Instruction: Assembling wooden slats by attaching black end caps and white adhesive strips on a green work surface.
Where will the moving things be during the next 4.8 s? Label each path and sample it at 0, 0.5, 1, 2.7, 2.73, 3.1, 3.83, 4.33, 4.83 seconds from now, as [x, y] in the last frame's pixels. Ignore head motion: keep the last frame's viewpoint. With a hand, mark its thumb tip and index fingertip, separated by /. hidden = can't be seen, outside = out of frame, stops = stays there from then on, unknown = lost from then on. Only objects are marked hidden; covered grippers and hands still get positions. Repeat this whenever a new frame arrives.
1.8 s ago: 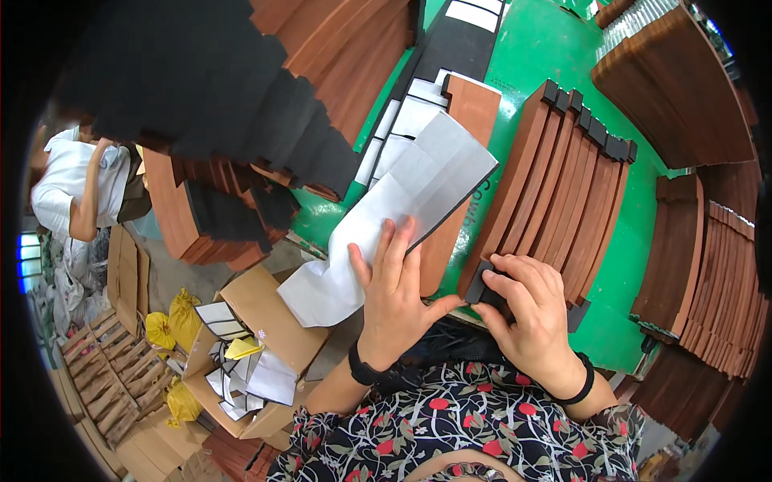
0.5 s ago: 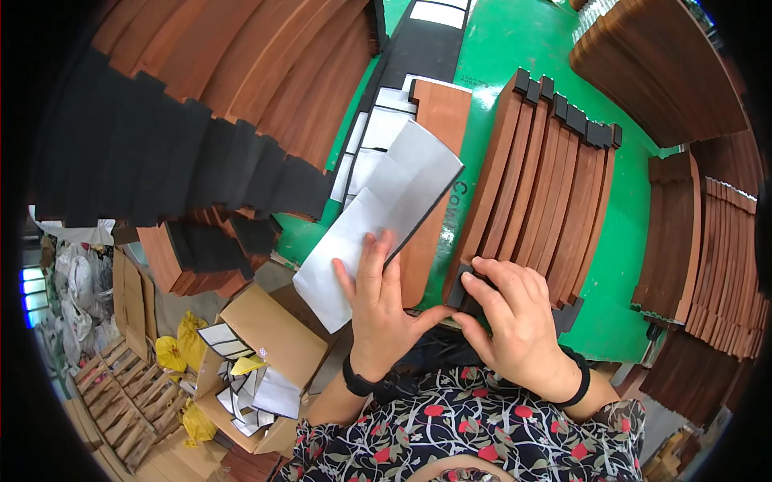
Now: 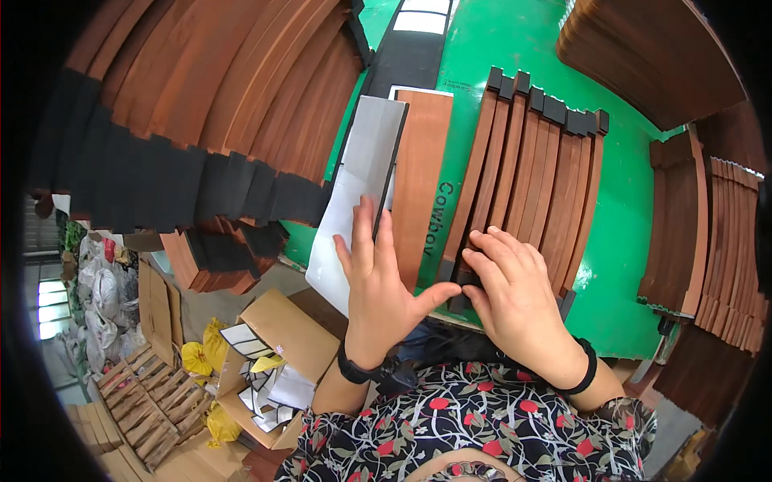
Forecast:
left hand: [457, 288]/[381, 208] [441, 293]/[415, 273] [430, 288]/[422, 279] [426, 278]/[414, 270] [426, 278]/[415, 269] [429, 278]/[415, 268] [430, 276]/[414, 269] [430, 277]/[414, 270] [419, 284]/[411, 268]
right hand: [471, 292]/[470, 252] [465, 294]/[465, 254] [463, 294]/[462, 253] [455, 295]/[446, 255] [456, 294]/[447, 255] [453, 294]/[444, 255] [452, 293]/[444, 254] [452, 295]/[444, 253] [453, 293]/[431, 259]

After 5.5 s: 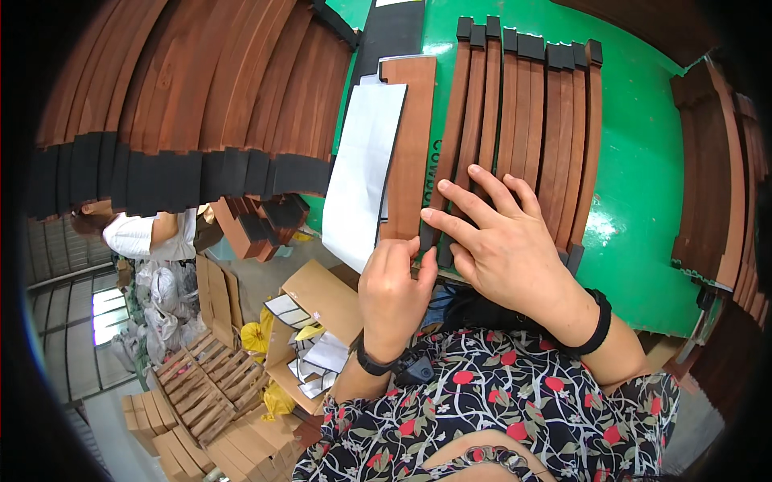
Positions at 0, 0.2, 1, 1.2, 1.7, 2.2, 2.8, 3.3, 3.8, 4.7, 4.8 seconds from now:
left hand: [430, 254]/[417, 246] [428, 254]/[414, 246] [426, 260]/[410, 246] [430, 257]/[409, 228] [450, 268]/[426, 250] [444, 262]/[428, 261] [461, 258]/[450, 242] [458, 262]/[448, 238] [453, 254]/[448, 238] [453, 258]/[440, 252] [453, 258]/[440, 252]
right hand: [462, 245]/[433, 213] [462, 245]/[432, 212] [477, 249]/[451, 201] [526, 254]/[514, 194] [537, 266]/[529, 217] [551, 258]/[549, 214] [555, 258]/[548, 213] [519, 218]/[495, 191] [499, 233]/[478, 198] [497, 221]/[471, 197] [495, 224]/[472, 197]

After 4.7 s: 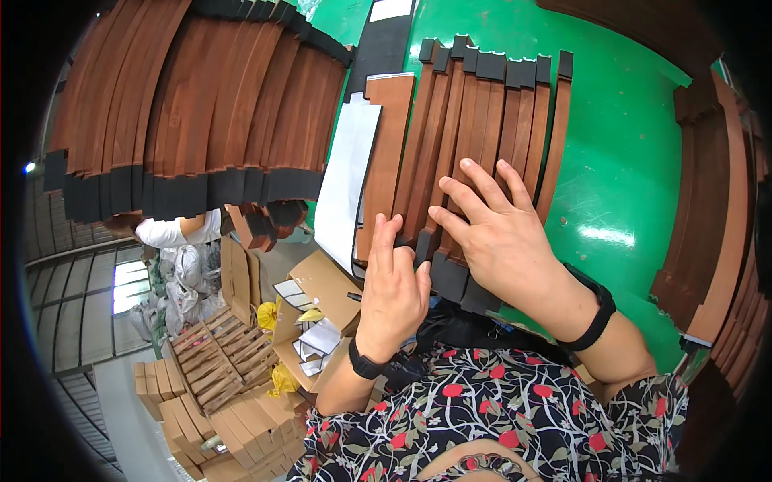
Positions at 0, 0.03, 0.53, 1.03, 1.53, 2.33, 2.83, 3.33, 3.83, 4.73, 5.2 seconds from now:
right hand: [463, 235]/[439, 211] [462, 237]/[441, 210] [460, 236]/[442, 209] [460, 234]/[442, 208] [460, 234]/[443, 208] [466, 231]/[440, 210] [460, 231]/[442, 207] [456, 235]/[432, 218] [455, 240]/[429, 223] stops

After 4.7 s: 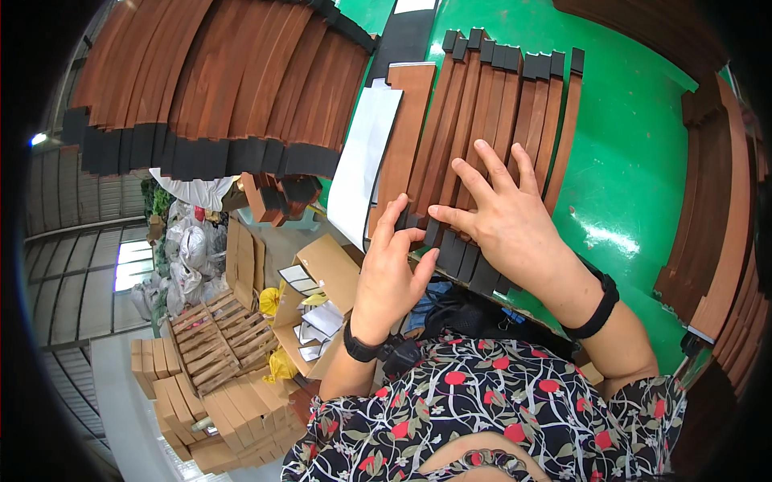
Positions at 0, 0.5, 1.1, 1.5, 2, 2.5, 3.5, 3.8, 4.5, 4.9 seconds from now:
white-backed sheet of black adhesive pads: [363, 164] [363, 164] [363, 164] [363, 164] [368, 160] [398, 157] [395, 209] [371, 243] stops
curved wooden slat with black ends: [462, 133] [464, 135] [461, 135] [444, 142] stops
left hand: [430, 252]/[419, 237] [430, 245]/[416, 239] [432, 247]/[420, 239] [435, 247]/[422, 225] [374, 224]/[344, 198] [386, 208]/[366, 185] [328, 247]/[310, 223] [351, 239]/[349, 206] [344, 235]/[361, 203] [357, 247]/[363, 204]
right hand: [468, 222]/[438, 209] [463, 224]/[438, 209] [462, 224]/[439, 209] [465, 230]/[446, 220] [467, 241]/[450, 222] [404, 243]/[391, 231] [390, 250]/[390, 240] [389, 286]/[391, 260] [391, 260]/[363, 223] [394, 255]/[385, 229]

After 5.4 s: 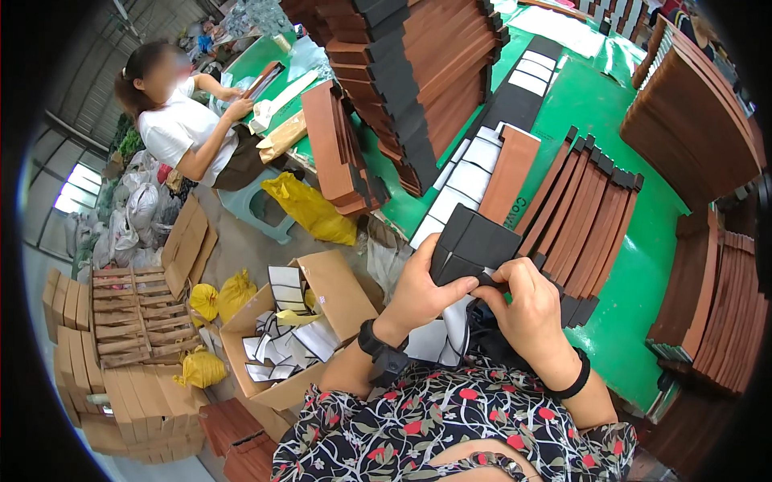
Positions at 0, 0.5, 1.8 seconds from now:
white-backed sheet of black adhesive pads: [463, 275] [438, 257] [427, 188]
small black adhesive pad: [493, 278] [490, 299] [563, 270]
left hand: [474, 281]/[464, 240] [451, 246]/[428, 207] [483, 163]/[481, 133]
right hand: [479, 290]/[499, 279] [477, 308]/[494, 288] [559, 288]/[567, 244]

